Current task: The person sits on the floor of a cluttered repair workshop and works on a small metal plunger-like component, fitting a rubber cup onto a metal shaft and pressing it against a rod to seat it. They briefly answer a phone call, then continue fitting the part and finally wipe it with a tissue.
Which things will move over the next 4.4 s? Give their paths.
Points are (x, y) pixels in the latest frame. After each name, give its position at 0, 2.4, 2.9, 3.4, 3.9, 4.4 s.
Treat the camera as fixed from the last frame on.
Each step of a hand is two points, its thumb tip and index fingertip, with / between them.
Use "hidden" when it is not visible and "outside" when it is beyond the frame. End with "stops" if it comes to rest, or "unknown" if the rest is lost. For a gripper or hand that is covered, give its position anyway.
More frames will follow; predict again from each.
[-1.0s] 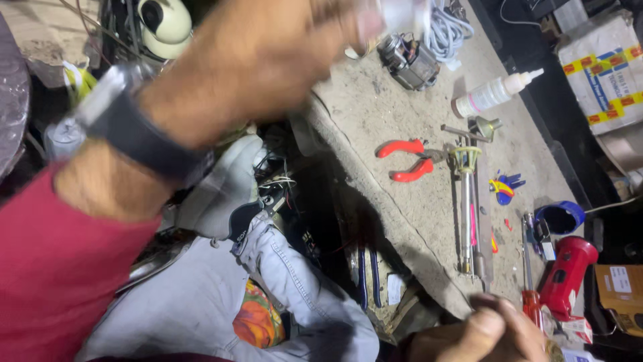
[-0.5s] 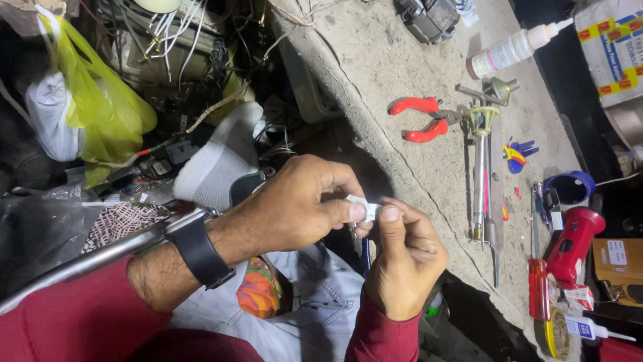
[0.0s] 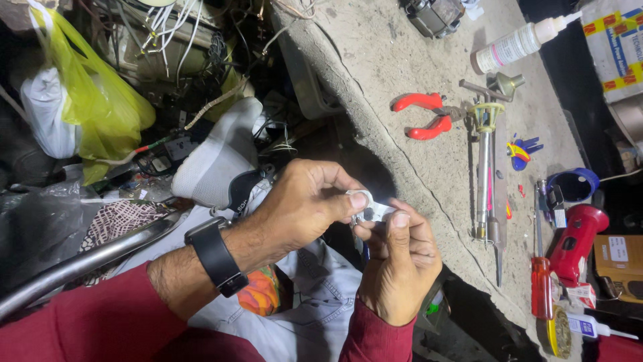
crumpled pink-white tissue: hidden hidden hidden (354, 208) (336, 202) (328, 209)
right hand: (401, 217)/(395, 205) (487, 174)/(482, 180) (472, 199)/(474, 190) (365, 212)/(360, 213) (346, 213)/(341, 217) (335, 219)/(330, 222)

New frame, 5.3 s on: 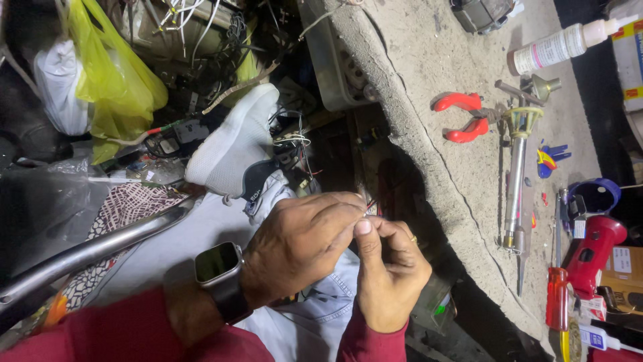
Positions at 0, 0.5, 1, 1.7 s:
crumpled pink-white tissue: (367, 213) (354, 226) (348, 214) (324, 195)
left hand: (354, 222)/(357, 212) (347, 211)/(355, 206) (346, 222)/(360, 202) (319, 205)/(331, 182)
right hand: (363, 224)/(362, 221) (368, 223)/(356, 219) (369, 221)/(353, 211) (373, 214)/(363, 198)

